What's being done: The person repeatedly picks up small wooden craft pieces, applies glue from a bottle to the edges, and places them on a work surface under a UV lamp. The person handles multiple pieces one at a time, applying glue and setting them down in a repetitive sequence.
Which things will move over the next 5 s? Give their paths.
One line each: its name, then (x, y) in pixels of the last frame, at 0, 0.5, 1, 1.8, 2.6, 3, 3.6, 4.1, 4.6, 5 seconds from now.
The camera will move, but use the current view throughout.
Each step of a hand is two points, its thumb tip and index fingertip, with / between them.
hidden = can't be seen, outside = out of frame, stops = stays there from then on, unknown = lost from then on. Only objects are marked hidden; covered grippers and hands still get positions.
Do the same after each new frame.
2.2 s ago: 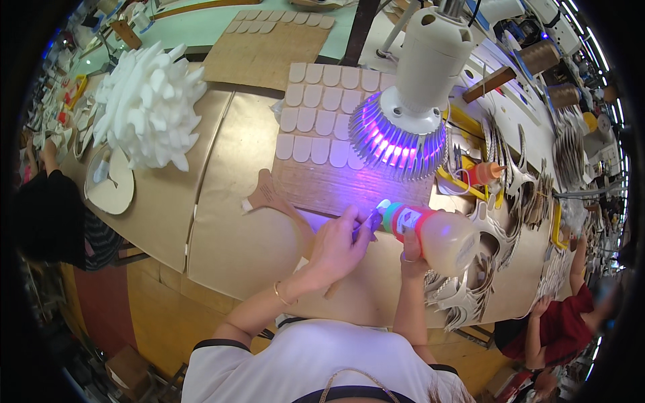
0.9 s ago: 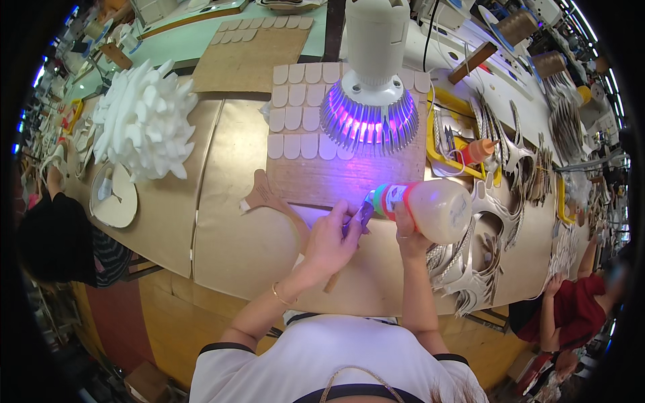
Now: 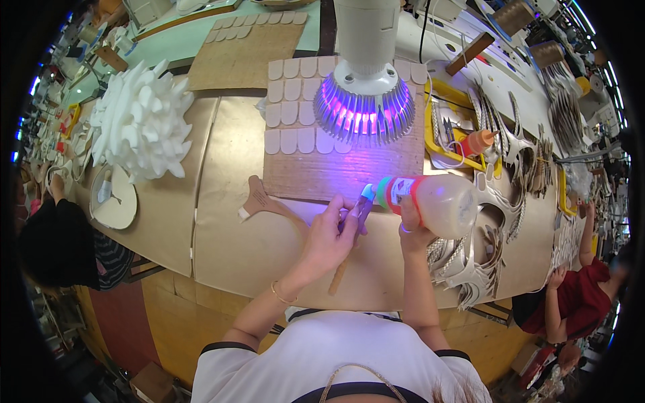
glue bottle with green cap and red label: (425, 201) (424, 216) (420, 221) (425, 216) (426, 223) (427, 219) (412, 225) (464, 261) (465, 290) (488, 305)
tan branched strap piece: (297, 220) (297, 223) (299, 226) (301, 226) (300, 228) (302, 229) (301, 235) (305, 242) (293, 244) (236, 261)
left hand: (356, 210)/(356, 213) (355, 213)/(354, 213) (358, 212)/(357, 213) (359, 210)/(359, 212) (356, 209)/(359, 212) (358, 213)/(359, 217) (355, 222)/(356, 223) (343, 245)/(340, 232) (311, 252)/(311, 247) (272, 241)/(273, 235)
right hand: (394, 197)/(419, 184) (384, 215)/(419, 194) (386, 229)/(432, 196) (389, 222)/(427, 194) (393, 225)/(427, 197) (390, 220)/(422, 196) (366, 230)/(392, 203) (447, 257)/(467, 246) (452, 288)/(470, 280) (490, 306)/(498, 295)

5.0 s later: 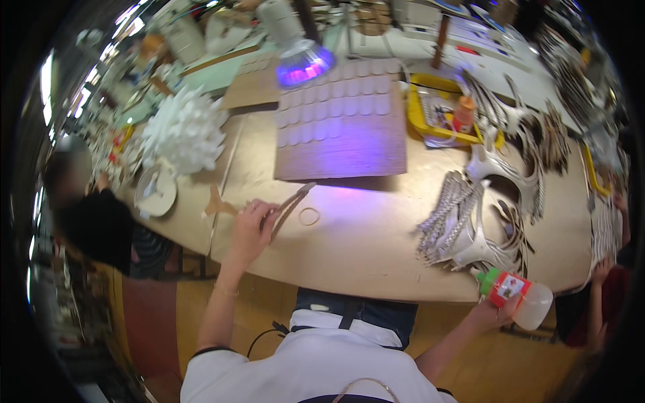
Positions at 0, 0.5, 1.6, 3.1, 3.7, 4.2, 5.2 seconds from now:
glue bottle with green cap and red label: (515, 295) (507, 277) (527, 339) (512, 268) (448, 201) (385, 172) (379, 159)
tan branched strap piece: (234, 211) (190, 216) (202, 206) stops
tan branched strap piece: hidden hidden (484, 251) (339, 225) (310, 229) (288, 213) (339, 187)
left hand: (275, 214)/(276, 209) (216, 193)/(214, 189) (467, 267)/(481, 247) (330, 246)/(319, 243) (361, 204)/(354, 201) (334, 181)/(330, 177) (343, 177)/(343, 164)
right hand: (516, 294)/(527, 283) (507, 280)/(522, 270) (533, 348)/(543, 330) (534, 276)/(524, 232) (470, 207)/(444, 159) (406, 185)/(374, 152) (386, 178)/(370, 139)

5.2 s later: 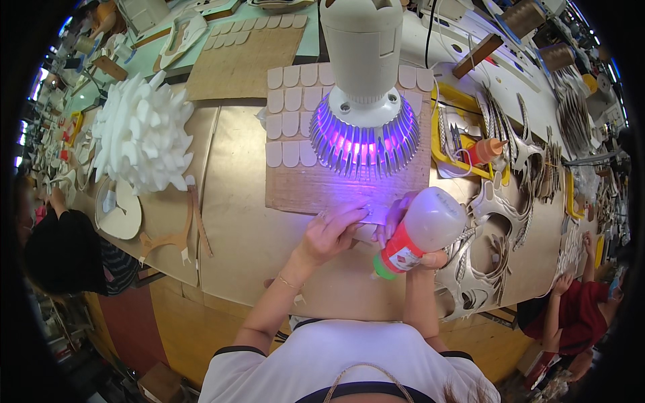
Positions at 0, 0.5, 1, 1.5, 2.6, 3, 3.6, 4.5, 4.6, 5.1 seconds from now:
glue bottle with green cap and red label: (418, 234) (421, 241) (458, 228) (432, 222) (435, 226) (437, 228) (435, 239) (443, 225) stops
tan branched strap piece: (355, 234) (359, 235) (327, 286) (329, 296) (330, 296) (314, 266) stops
left hand: (357, 219)/(361, 210) (360, 221)/(360, 213) (367, 223)/(368, 225) (371, 232)/(370, 236) (367, 231)/(369, 236) (367, 229)/(370, 234) (365, 229)/(369, 235) (366, 237)/(367, 243) (365, 236)/(367, 242) (366, 241)/(368, 247)
right hand: (428, 264)/(405, 197) (430, 272)/(408, 206) (453, 242)/(462, 189) (388, 233)/(410, 212) (393, 230)/(419, 211) (396, 233)/(414, 220) (399, 237)/(419, 219) (410, 229)/(438, 213) (407, 228)/(438, 212) (400, 228)/(434, 212)

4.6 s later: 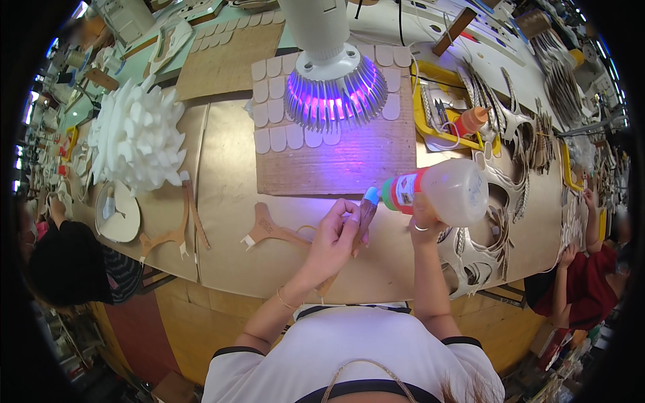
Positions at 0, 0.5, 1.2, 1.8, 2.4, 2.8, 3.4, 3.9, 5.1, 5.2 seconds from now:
glue bottle with green cap and red label: (435, 192) (431, 191) (435, 197) (458, 197) (465, 189) (447, 197) (492, 241) (529, 298) (534, 282) (520, 274)
tan branched strap piece: (306, 243) (306, 244) (305, 249) (303, 245) (263, 268) (175, 258) (186, 243) stops
tan branched strap piece: hidden hidden hidden hidden hidden hidden hidden (465, 252) (339, 247) (346, 254)
left hand: (357, 211)/(360, 218) (358, 216)/(361, 223) (357, 223)/(359, 228) (350, 212)/(357, 218) (240, 267)/(247, 252) (179, 225)/(185, 221) (217, 211)/(220, 199) (448, 275)/(463, 261) (388, 262)/(385, 240) (399, 256)/(397, 246)
right hand: (398, 200)/(428, 181) (391, 200)/(423, 180) (391, 208)/(420, 183) (443, 207)/(466, 177) (461, 195)/(475, 172) (442, 202)/(459, 184) (504, 252)/(501, 220) (539, 312)/(543, 279) (551, 290)/(542, 251) (539, 279)/(522, 241)

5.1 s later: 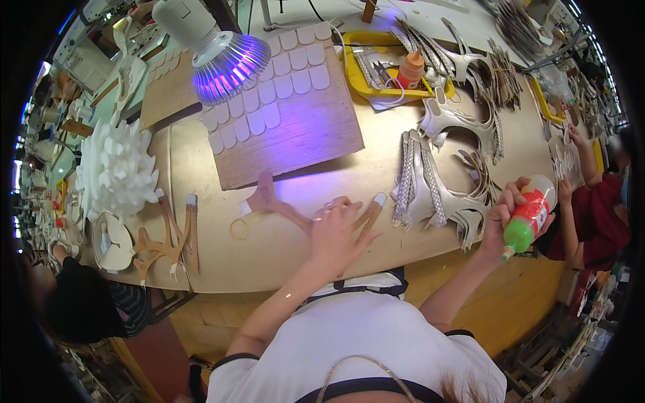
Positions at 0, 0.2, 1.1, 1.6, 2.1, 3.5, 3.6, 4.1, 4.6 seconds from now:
glue bottle with green cap and red label: (528, 216) (506, 209) (346, 126) (319, 134) (321, 134) (359, 137) (360, 137) (366, 139) (367, 142)
tan branched strap piece: (307, 226) (319, 232) (296, 166) (272, 157) (281, 162) (292, 237) (293, 238) (279, 228) (277, 227)
left hand: (362, 231)/(352, 209) (374, 224)/(368, 213) (305, 163)/(292, 155) (269, 146)/(262, 136) (279, 147)/(272, 139) (320, 172)/(327, 177) stops
right hand: (551, 221)/(527, 178) (532, 209)/(498, 171) (382, 111)/(321, 107) (341, 98)/(300, 87) (353, 99)/(308, 85) (326, 153)/(346, 122) (329, 150)/(345, 123) (322, 161)/(352, 124) (326, 162)/(344, 134)

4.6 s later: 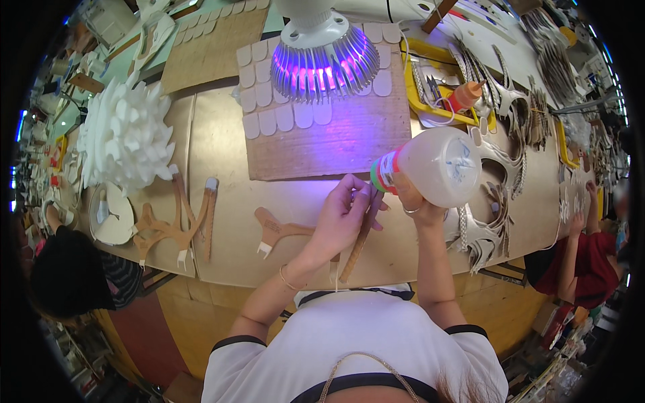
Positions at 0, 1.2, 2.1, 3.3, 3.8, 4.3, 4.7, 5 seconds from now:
glue bottle with green cap and red label: (427, 168) (445, 162) (441, 179) (455, 178) (449, 174) (451, 191) (472, 161) (465, 159)
tan branched strap piece: (312, 232) (312, 232) (313, 231) (312, 229) (312, 228) (310, 231) (176, 297) (107, 325)
left hand: (367, 187)/(372, 194) (363, 193)/(367, 199) (364, 190)/(369, 198) (359, 190)/(366, 196) (359, 191)/(364, 196) (357, 188)/(365, 192) (156, 303)/(165, 271) (78, 315)/(78, 298)
right hand: (381, 177)/(407, 155) (412, 166)/(442, 146) (395, 191)/(421, 167) (422, 186)/(461, 162) (417, 190)/(462, 160) (442, 191)/(466, 167) (457, 168)/(477, 155) (457, 165)/(474, 153)

